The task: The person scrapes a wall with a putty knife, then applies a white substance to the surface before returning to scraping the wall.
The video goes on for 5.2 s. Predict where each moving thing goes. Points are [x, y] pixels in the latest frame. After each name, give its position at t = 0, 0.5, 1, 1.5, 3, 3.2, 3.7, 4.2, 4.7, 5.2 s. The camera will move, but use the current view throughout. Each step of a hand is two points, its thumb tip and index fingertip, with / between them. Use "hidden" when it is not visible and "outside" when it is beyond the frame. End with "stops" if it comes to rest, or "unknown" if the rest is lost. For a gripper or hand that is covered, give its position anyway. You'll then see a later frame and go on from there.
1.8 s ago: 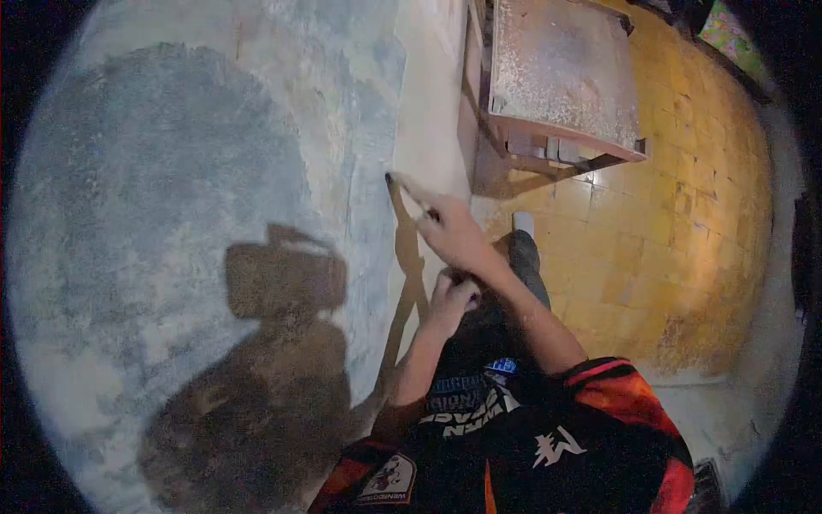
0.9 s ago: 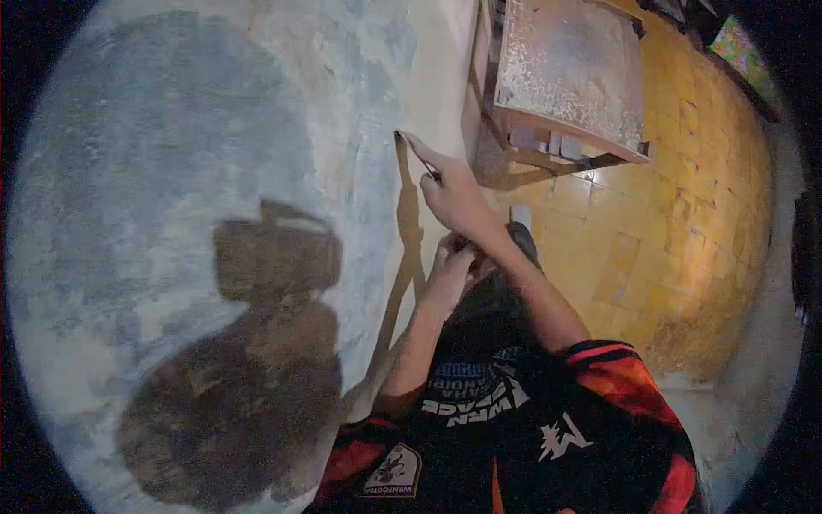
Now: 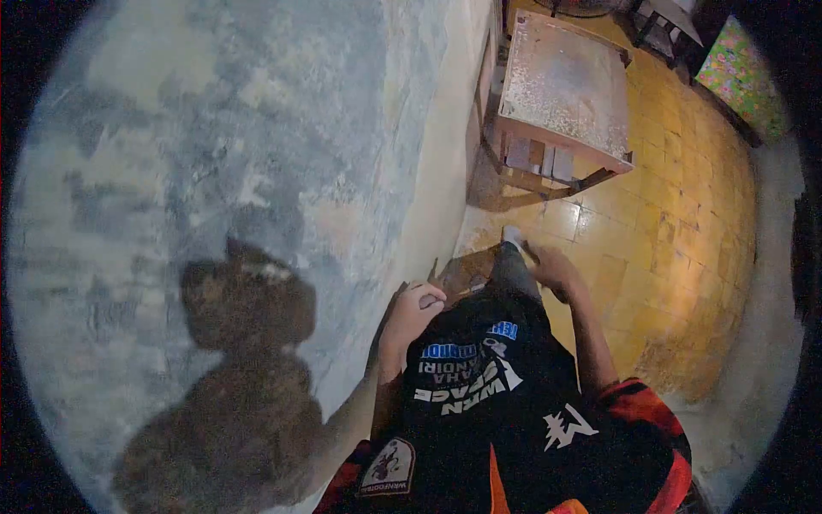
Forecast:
putty knife with dark handle: [534, 261] [444, 199] [451, 191] [452, 183] [455, 173] [451, 181] [454, 172] [457, 155] [461, 152] [458, 141]
right hand: [530, 269]/[526, 242] [438, 199]/[427, 155] [447, 193]/[429, 151] [447, 182]/[430, 142] [446, 174]/[428, 136] [448, 170]/[430, 133] [449, 175]/[430, 132] [454, 156]/[435, 118] stops

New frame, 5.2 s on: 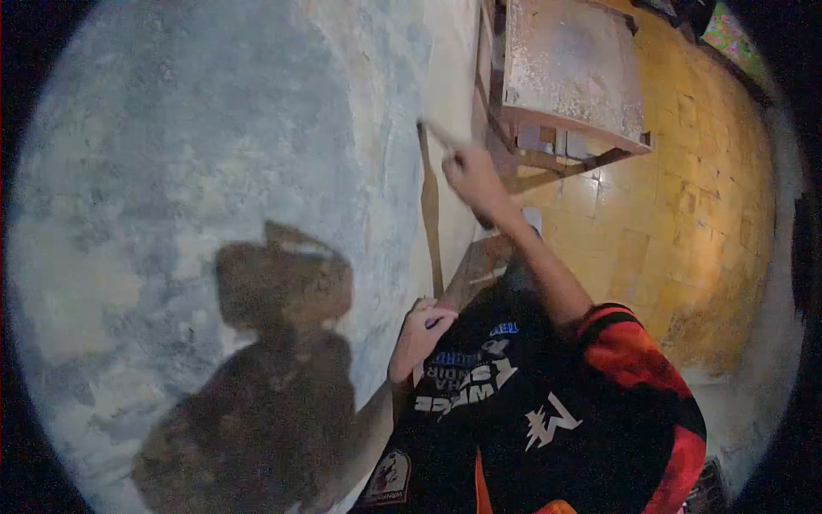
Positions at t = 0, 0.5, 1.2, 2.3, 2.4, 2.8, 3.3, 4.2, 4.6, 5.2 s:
putty knife with dark handle: [456, 163] [460, 170] hidden [562, 117] [531, 79] [458, 53] [455, 48] [453, 61] [457, 50] [455, 28]
small metal scraper: [437, 319] [435, 318] [447, 324] [563, 150] [550, 145] [491, 119] [453, 166] [455, 187] stops
left hand: [448, 320]/[450, 315] [451, 318]/[453, 314] [456, 322]/[448, 297] [579, 138]/[572, 147] [563, 135]/[561, 145] [505, 109]/[502, 124] [473, 155]/[474, 165] [466, 181]/[463, 188] [470, 181]/[464, 194] [469, 187]/[463, 192]
right hand: [450, 182]/[427, 139] [453, 173]/[429, 132] [593, 317]/[600, 306] [549, 96]/[530, 72] [515, 86]/[493, 55] [445, 60]/[427, 30] [450, 52]/[432, 19] [448, 56]/[424, 19] [453, 53]/[430, 22] [452, 42]/[431, 11]

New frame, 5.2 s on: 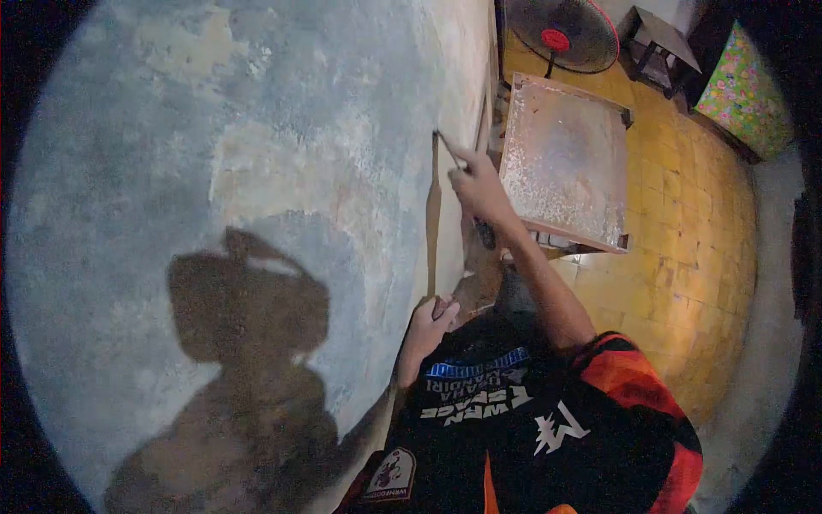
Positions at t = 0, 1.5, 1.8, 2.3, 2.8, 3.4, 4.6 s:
putty knife with dark handle: [460, 168] [460, 176] [462, 179] [465, 170] [462, 184] [468, 167] [513, 212]
small metal scraper: [439, 307] [439, 310] [440, 309] [441, 306] [442, 304] [444, 305] [454, 329]
left hand: [453, 308]/[448, 308] [454, 306]/[450, 307] [456, 306]/[453, 308] [453, 305]/[450, 304] [457, 306]/[453, 307] [457, 303]/[453, 304] [468, 326]/[464, 325]
right hand: [456, 183]/[441, 145] [456, 175]/[445, 136] [456, 197]/[441, 157] [460, 172]/[448, 132] [460, 190]/[442, 152] [460, 169]/[448, 130] [508, 219]/[503, 197]

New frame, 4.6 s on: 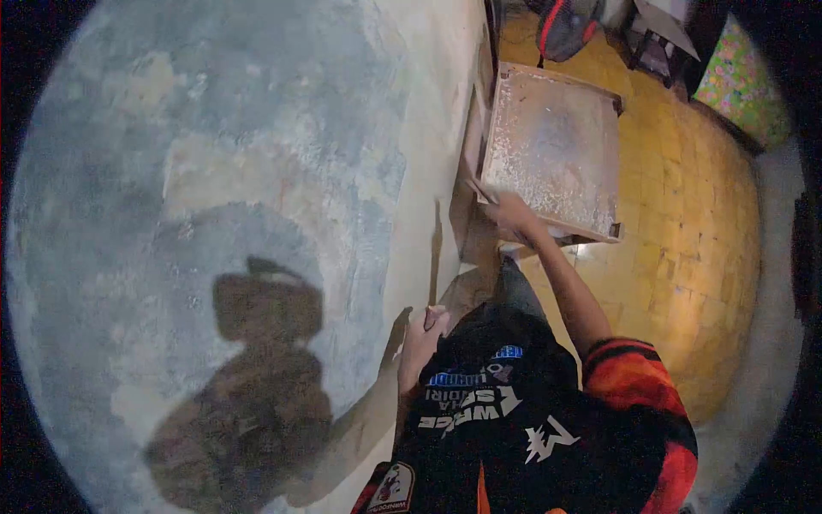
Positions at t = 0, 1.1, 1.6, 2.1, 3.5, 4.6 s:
putty knife with dark handle: [491, 200] [436, 187] [430, 191] [425, 186] [433, 164] [442, 99]
small metal scraper: [432, 317] [448, 239] [426, 283] [412, 300] [412, 289] [423, 279]
left hand: [445, 315]/[442, 314] [458, 231]/[465, 232] [436, 277]/[441, 273] [425, 296]/[428, 293] [425, 285]/[427, 282] [439, 273]/[437, 268]
right hand: [485, 207]/[481, 185] [417, 193]/[401, 150] [421, 194]/[400, 154] [421, 186]/[404, 147] [427, 169]/[413, 134] [425, 103]/[423, 70]

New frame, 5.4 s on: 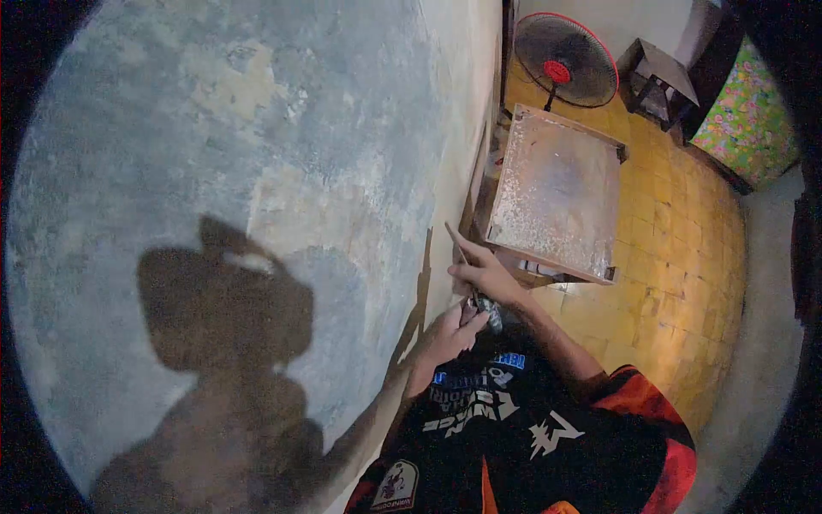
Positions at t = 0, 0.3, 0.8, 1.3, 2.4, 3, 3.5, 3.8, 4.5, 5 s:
putty knife with dark handle: [467, 266] [470, 241] [474, 141] [478, 137] [483, 142] [482, 143] [481, 146] [483, 144] [482, 139] [476, 141]
small metal scraper: [469, 310] [454, 302] [481, 211] [489, 203] [499, 196] [496, 197] [495, 202] [505, 194] [501, 194] [496, 201]
left hand: [483, 314]/[480, 317] [466, 304]/[469, 296] [496, 204]/[501, 223] [501, 193]/[505, 214] [513, 187]/[516, 206] [511, 185]/[517, 209] [511, 189]/[511, 207] [513, 179]/[518, 206] [511, 181]/[519, 205] [504, 184]/[512, 208]
right hand: [451, 274]/[447, 230] [457, 238]/[463, 198] [465, 143]/[457, 105] [467, 135]/[461, 107] [476, 145]/[462, 120] [473, 138]/[460, 116] [474, 141]/[459, 106] [476, 142]/[460, 111] [477, 141]/[462, 113] [472, 143]/[459, 107]

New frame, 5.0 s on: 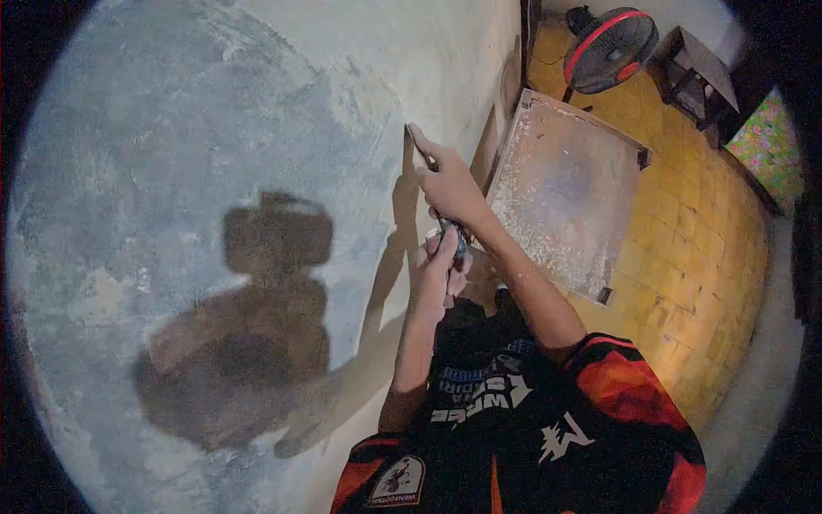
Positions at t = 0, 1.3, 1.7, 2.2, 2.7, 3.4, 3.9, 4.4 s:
putty knife with dark handle: [430, 163] [455, 193] [443, 159] [438, 153] [442, 154] [492, 239] [455, 179] [456, 160]
small metal scraper: [437, 245] [452, 247] [340, 297] [344, 314] [347, 307] [338, 313] [418, 163] [415, 150]
left hand: [449, 225]/[457, 253] [466, 238]/[471, 256] [352, 286]/[343, 275] [345, 302]/[339, 293] [347, 291]/[341, 283] [353, 291]/[347, 281] [431, 157]/[438, 172] [425, 134]/[428, 135]
right hand: [424, 167]/[413, 121] [437, 200]/[440, 168] [437, 166]/[424, 125] [441, 162]/[416, 126] [448, 162]/[418, 127] [483, 239]/[470, 221] [446, 162]/[434, 135] [458, 163]/[445, 143]

